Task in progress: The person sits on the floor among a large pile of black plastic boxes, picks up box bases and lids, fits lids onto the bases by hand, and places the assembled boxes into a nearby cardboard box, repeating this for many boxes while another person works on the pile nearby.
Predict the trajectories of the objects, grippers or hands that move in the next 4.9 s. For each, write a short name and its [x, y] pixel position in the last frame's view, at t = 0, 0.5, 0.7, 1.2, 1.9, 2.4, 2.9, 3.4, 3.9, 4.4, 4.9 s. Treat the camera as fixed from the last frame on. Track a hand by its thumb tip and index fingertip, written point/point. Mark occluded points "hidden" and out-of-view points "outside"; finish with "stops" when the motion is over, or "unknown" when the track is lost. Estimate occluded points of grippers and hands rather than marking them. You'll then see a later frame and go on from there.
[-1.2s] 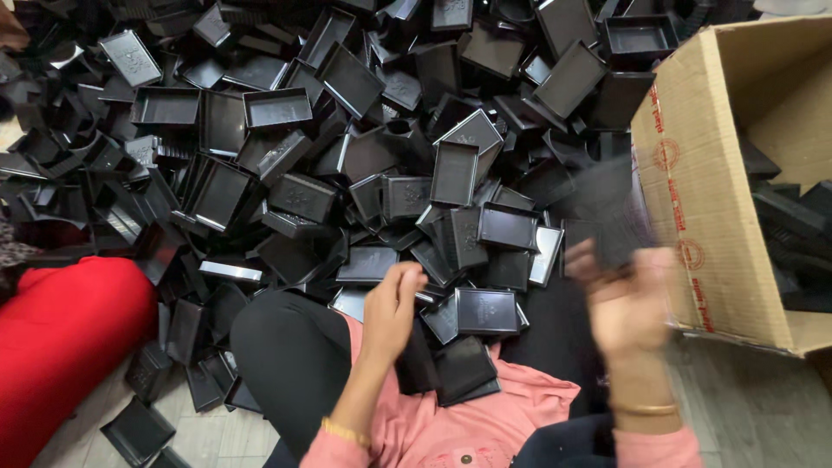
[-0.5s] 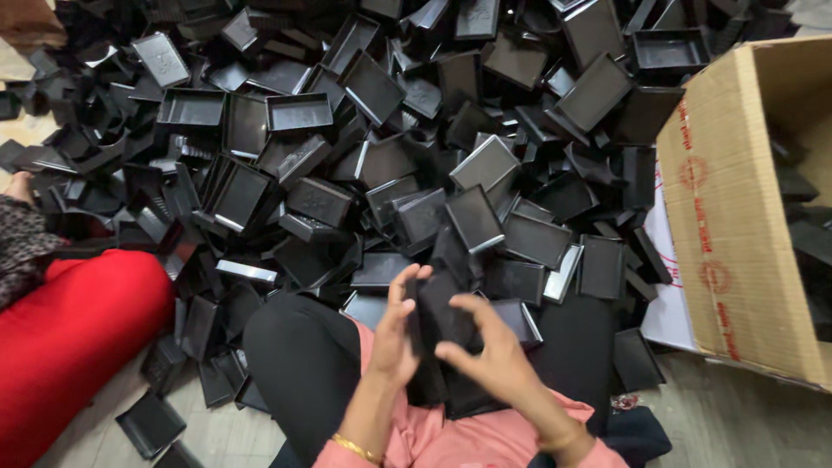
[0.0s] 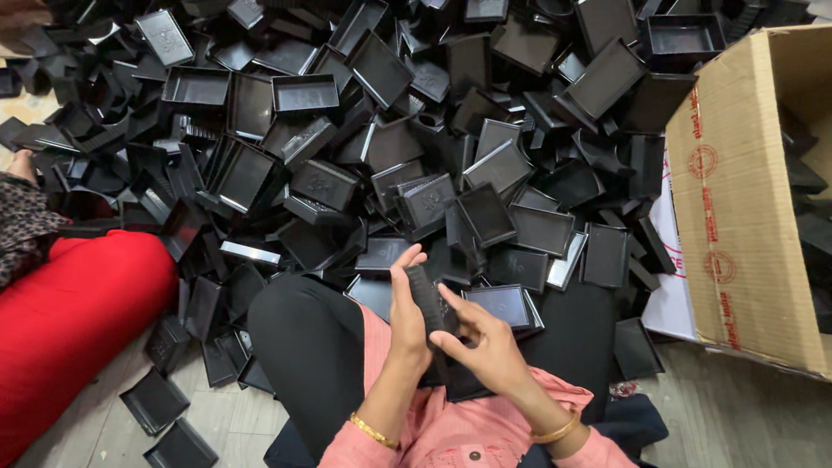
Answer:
black plastic box base: [421, 302] [468, 296] [752, 201] hidden hidden hidden hidden hidden hidden hidden hidden
black plastic box lid: [433, 299] [475, 287] [756, 190] hidden hidden hidden hidden hidden hidden hidden hidden
black plastic box lid: hidden hidden hidden hidden [530, 318] [537, 321] [464, 287] [441, 323] [762, 119] hidden hidden
black plastic box base: hidden hidden hidden hidden hidden hidden [426, 304] [434, 331] [762, 127] hidden hidden
black plastic box base: hidden hidden hidden hidden hidden [442, 336] [445, 335] [449, 335] [452, 335] [355, 273] [418, 303]
black plastic box lid: hidden hidden hidden hidden hidden hidden hidden [487, 279] [487, 279] [487, 283] [435, 301]
left hand: [396, 270]/[421, 253] [450, 244]/[436, 261] [522, 179]/[506, 155] [462, 223]/[457, 197] [410, 280]/[412, 238] [405, 230]/[415, 206] [389, 255]/[429, 239] [405, 265]/[425, 289] [468, 293]/[461, 280] [353, 269]/[360, 226] [382, 254]/[420, 248]
right hand: [436, 339]/[443, 289] [488, 320]/[492, 306] [696, 250]/[673, 234] [521, 274]/[521, 235] [533, 338]/[569, 297] [538, 358]/[562, 306] [462, 330]/[485, 275] [453, 364]/[454, 341] [656, 230]/[620, 215] [483, 316]/[495, 287] [437, 332]/[439, 289]

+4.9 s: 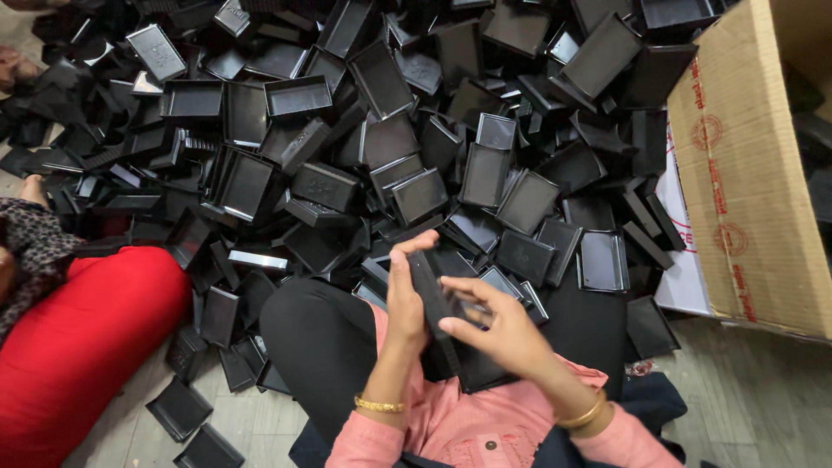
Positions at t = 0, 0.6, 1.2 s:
black plastic box base: [426, 296] [557, 204] hidden
black plastic box lid: [442, 294] [556, 192] hidden
left hand: [386, 250]/[424, 242] [388, 211]/[392, 211] [344, 227]/[330, 199]
right hand: [447, 324]/[446, 281] [599, 230]/[589, 223] [462, 297]/[425, 254]

